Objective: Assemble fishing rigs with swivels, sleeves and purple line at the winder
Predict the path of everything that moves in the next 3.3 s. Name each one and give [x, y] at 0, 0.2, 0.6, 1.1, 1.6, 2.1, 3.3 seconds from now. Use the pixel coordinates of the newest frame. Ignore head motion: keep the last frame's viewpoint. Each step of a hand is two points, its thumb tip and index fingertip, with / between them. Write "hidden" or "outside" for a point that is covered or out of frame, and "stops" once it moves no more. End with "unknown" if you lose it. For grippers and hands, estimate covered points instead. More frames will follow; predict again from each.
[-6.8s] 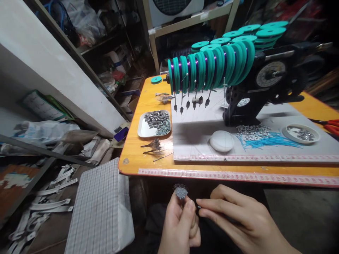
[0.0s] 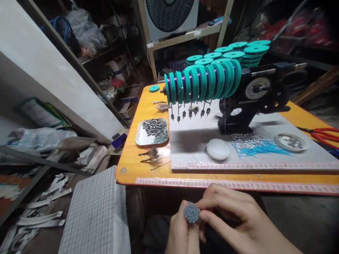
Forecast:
bundle of grey sleeves: [191, 212] [191, 209] [180, 218] [188, 213] [173, 205] [187, 194] [180, 198]
thin fishing line with sleeve: hidden hidden [202, 212] [204, 216] [205, 218] hidden [202, 204]
left hand: [195, 214]/[192, 212] [196, 210]/[196, 214] [186, 215]/[189, 227] [194, 213]/[196, 225] [178, 197]/[181, 203] [199, 199]/[203, 203] [190, 200]/[199, 207]
right hand: [202, 209]/[197, 219] [206, 210]/[203, 221] [217, 211]/[211, 212] [212, 217]/[202, 216] [218, 218]/[224, 231] [207, 195]/[208, 207] [214, 207]/[208, 211]

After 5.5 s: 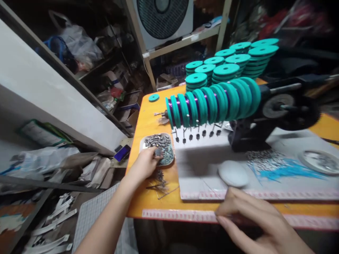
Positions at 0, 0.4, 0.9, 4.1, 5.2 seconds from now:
bundle of grey sleeves: [158, 152] [143, 168] outside [203, 245] outside
left hand: [161, 156]/[163, 158] [163, 167]/[161, 168] outside outside outside
right hand: [223, 217]/[224, 228] [226, 247]/[220, 250] unknown

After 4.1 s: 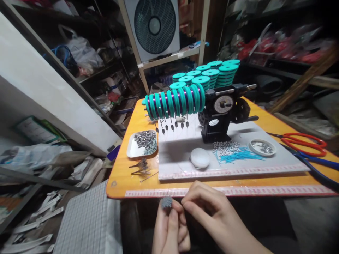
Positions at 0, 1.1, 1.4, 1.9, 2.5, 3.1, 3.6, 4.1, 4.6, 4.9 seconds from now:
bundle of grey sleeves: [166, 203] [157, 218] [156, 221] [157, 225] [167, 222] [154, 212] [174, 216] [181, 221] [181, 216] [171, 216]
thin fishing line with sleeve: hidden [181, 220] [180, 222] [180, 223] [183, 222] [191, 211] hidden hidden hidden [191, 213]
left hand: [176, 205]/[182, 212] [165, 217]/[170, 223] [164, 217]/[170, 231] [164, 221]/[170, 233] [172, 217]/[176, 227] [161, 210]/[166, 214] [180, 217]/[183, 214] [184, 224]/[179, 213] [186, 217]/[186, 213] [184, 211]/[184, 219]
right hand: [185, 201]/[185, 212] [194, 216]/[187, 219] [191, 219]/[186, 226] [190, 222]/[185, 230] [187, 221]/[181, 224] [199, 212]/[202, 224] [183, 211]/[176, 216] [185, 212]/[182, 221] [189, 209]/[186, 217] [196, 208]/[192, 209]

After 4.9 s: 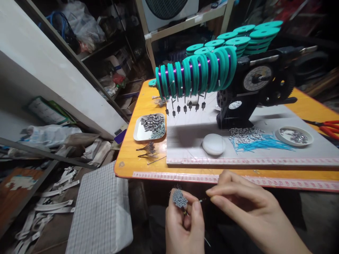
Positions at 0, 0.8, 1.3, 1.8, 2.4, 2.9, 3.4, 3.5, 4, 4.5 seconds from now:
bundle of grey sleeves: [180, 200] [190, 203] [188, 206] [192, 215] [145, 201] [184, 203] [190, 204] [183, 203] [178, 208] hidden
thin fishing line with sleeve: [203, 200] [212, 202] [207, 201] hidden hidden hidden hidden hidden [197, 205] hidden
left hand: [195, 197]/[193, 203] [209, 200]/[204, 209] [207, 196]/[202, 206] [207, 204]/[209, 213] [159, 195]/[168, 196] [190, 204]/[199, 207] [194, 203]/[198, 209] [190, 201]/[196, 208] [189, 201]/[189, 208] unknown
right hand: [210, 195]/[206, 197] [217, 194]/[214, 195] [214, 201]/[205, 196] [221, 208]/[205, 198] [217, 218]/[222, 236] [196, 198]/[186, 202] [198, 198]/[195, 209] [201, 200]/[196, 209] [210, 205]/[200, 212] [210, 208]/[203, 217]

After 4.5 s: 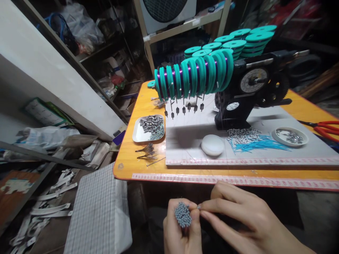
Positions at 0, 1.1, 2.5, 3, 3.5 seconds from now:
bundle of grey sleeves: hidden [141, 208] [179, 206] hidden hidden
right hand: [210, 209]/[203, 218] [214, 217]/[222, 240] [202, 200]/[192, 204] [206, 202]/[196, 209] [209, 206]/[196, 210]

